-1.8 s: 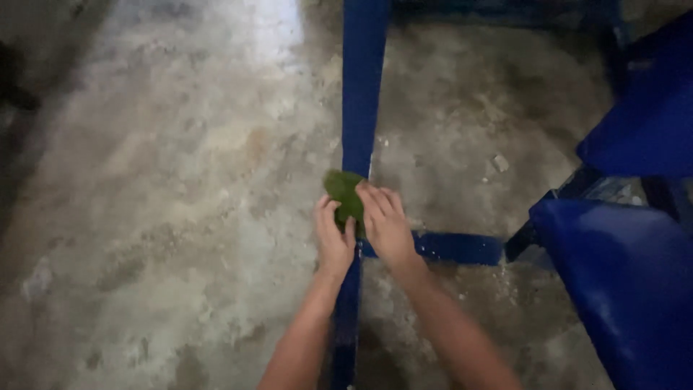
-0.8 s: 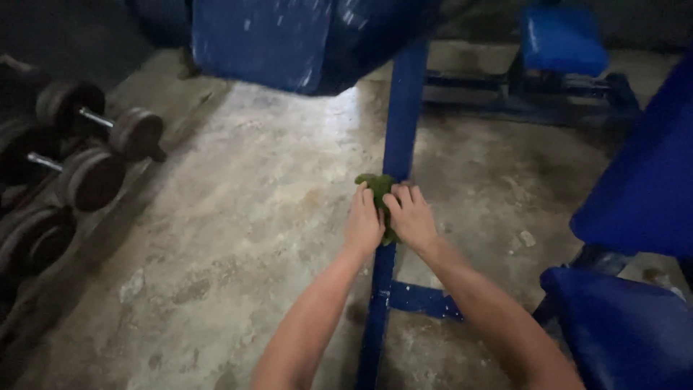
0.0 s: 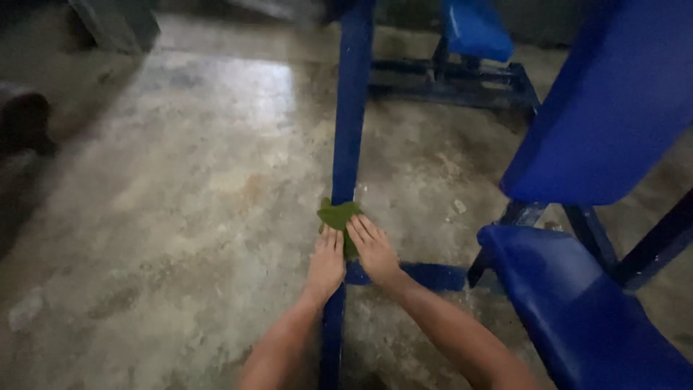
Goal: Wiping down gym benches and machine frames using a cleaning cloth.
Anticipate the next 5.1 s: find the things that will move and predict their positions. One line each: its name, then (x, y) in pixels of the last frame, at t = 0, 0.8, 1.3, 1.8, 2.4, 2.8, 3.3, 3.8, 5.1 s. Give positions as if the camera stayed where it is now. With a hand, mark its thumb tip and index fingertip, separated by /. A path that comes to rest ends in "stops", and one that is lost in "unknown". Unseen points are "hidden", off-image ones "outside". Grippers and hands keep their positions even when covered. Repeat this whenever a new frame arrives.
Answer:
green cleaning cloth: (341, 221) (339, 211) (340, 204) (339, 215) (340, 191) (340, 211) (344, 172) (346, 152) (345, 122)
left hand: (338, 253)/(338, 229) (353, 247)/(343, 225) (360, 247)/(350, 225) (343, 249)/(341, 228) (340, 216)/(336, 188) (341, 233)/(339, 208) (342, 199)/(342, 171) (345, 179)/(344, 151) (343, 156)/(343, 126)
right hand: (364, 246)/(350, 223) (351, 232)/(343, 207) (356, 224)/(338, 200) (349, 228)/(345, 206) (343, 212)/(344, 186) (344, 229)/(344, 205) (348, 192)/(348, 170) (350, 171)/(351, 145) (353, 143)/(350, 117)

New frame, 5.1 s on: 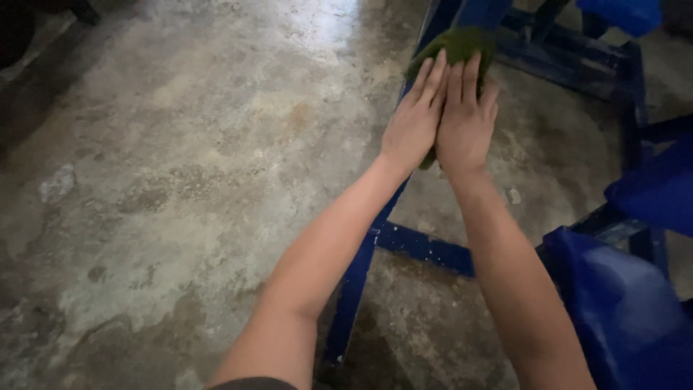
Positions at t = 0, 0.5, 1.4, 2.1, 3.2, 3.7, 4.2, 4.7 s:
green cleaning cloth: (449, 67) (449, 70) (426, 121) (374, 224) (652, 107) hidden hidden hidden
left hand: (432, 110)/(445, 73) (439, 105)/(446, 70) (412, 152)/(419, 121) (367, 246)/(374, 223) (591, 228)/outside unknown
right hand: (448, 97)/(457, 62) (450, 100)/(455, 62) (431, 155)/(431, 118) (389, 250)/(383, 222) (533, 110)/(562, 83) unknown

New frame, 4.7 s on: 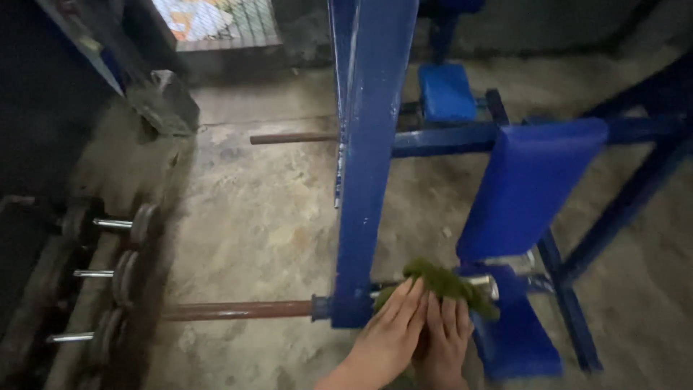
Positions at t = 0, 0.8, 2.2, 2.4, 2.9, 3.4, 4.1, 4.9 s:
green cleaning cloth: (439, 288) (417, 273) (435, 273) (395, 286) (365, 305) (355, 303) (346, 286) (338, 254)
left hand: (413, 329)/(423, 299) (385, 318)/(404, 281) (405, 311)/(435, 286) (369, 331)/(390, 307) (327, 354)/(349, 322) (297, 340)/(322, 309) (317, 327)/(324, 288) (333, 302)/(329, 265)
right hand: (423, 319)/(432, 297) (385, 299)/(410, 274) (391, 291)/(434, 284) (365, 311)/(390, 292) (323, 336)/(348, 311) (301, 333)/(330, 306) (333, 317)/(340, 291) (342, 286)/(337, 260)

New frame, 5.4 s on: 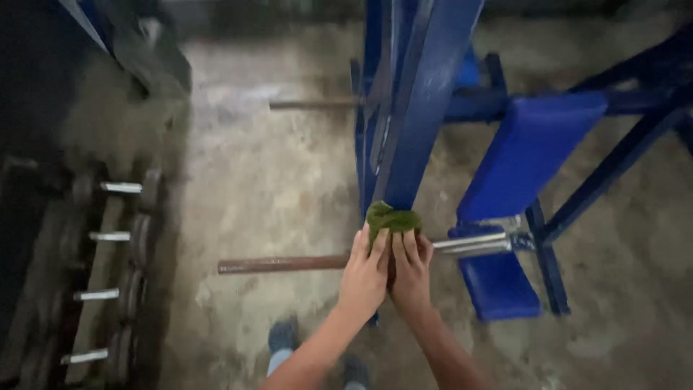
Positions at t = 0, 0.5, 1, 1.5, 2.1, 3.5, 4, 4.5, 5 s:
green cleaning cloth: (391, 223) (388, 227) (387, 217) (403, 174) (420, 127) (422, 133) (426, 135) (433, 141) (451, 142)
left hand: (384, 261)/(386, 239) (380, 266)/(382, 241) (378, 259)/(382, 230) (397, 220)/(402, 190) (415, 185)/(421, 143) (419, 183)/(418, 139) (412, 171)/(418, 139) (421, 164)/(428, 129) (427, 160)/(443, 114)
right hand: (389, 253)/(396, 229) (386, 262)/(390, 238) (385, 258)/(391, 224) (397, 218)/(401, 185) (416, 180)/(424, 142) (426, 180)/(433, 144) (426, 172)/(437, 131) (433, 162)/(440, 118) (460, 169)/(502, 94)

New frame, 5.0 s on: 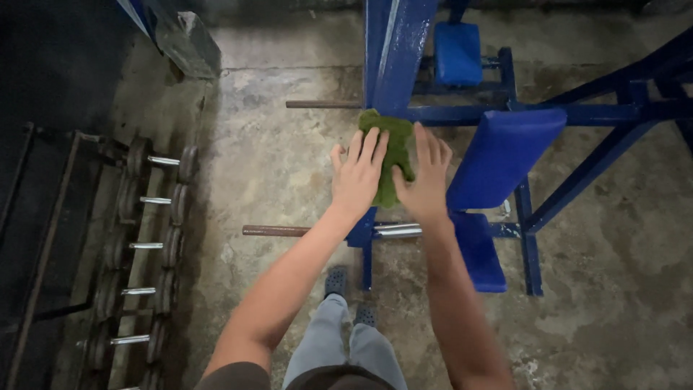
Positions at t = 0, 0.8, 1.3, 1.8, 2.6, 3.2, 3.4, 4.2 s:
green cleaning cloth: (388, 152) (385, 127) (381, 130) (384, 104) (386, 95) (385, 90) (388, 83) (390, 72)
left hand: (373, 162)/(383, 133) (374, 152)/(383, 118) (371, 160)/(376, 125) (376, 137)/(384, 101) (378, 133)/(384, 96) (376, 128)/(384, 90) (379, 124)/(388, 86) (380, 112)/(392, 71)
right hand: (395, 169)/(416, 124) (389, 156)/(388, 120) (384, 156)/(383, 126) (387, 134)/(390, 102) (386, 134)/(393, 100) (385, 126)/(390, 92) (385, 128)/(391, 90) (390, 115)/(395, 77)

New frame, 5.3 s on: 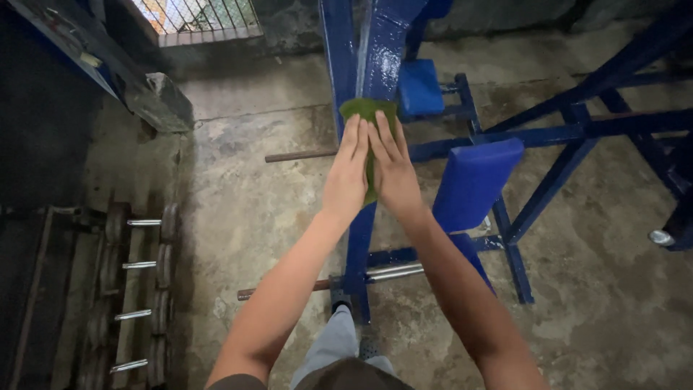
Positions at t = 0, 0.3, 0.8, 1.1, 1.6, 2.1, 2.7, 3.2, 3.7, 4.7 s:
green cleaning cloth: (368, 128) (367, 146) (369, 136) (374, 100) (375, 93) (377, 77) (378, 56) (376, 62) (386, 13) outside
left hand: (359, 161)/(364, 122) (359, 184)/(367, 145) (365, 177)/(371, 140) (374, 145)/(376, 106) (372, 137)/(377, 96) (375, 119)/(381, 78) (375, 105)/(386, 58) (373, 107)/(384, 66) (389, 64)/(399, 13) (420, 12)/outside
right hand: (375, 158)/(370, 125) (376, 174)/(374, 146) (381, 173)/(374, 140) (383, 140)/(381, 106) (383, 133)/(379, 97) (382, 114)/(388, 78) (386, 104)/(391, 64) (380, 110)/(391, 73) (395, 62)/(408, 15) (406, 22)/outside

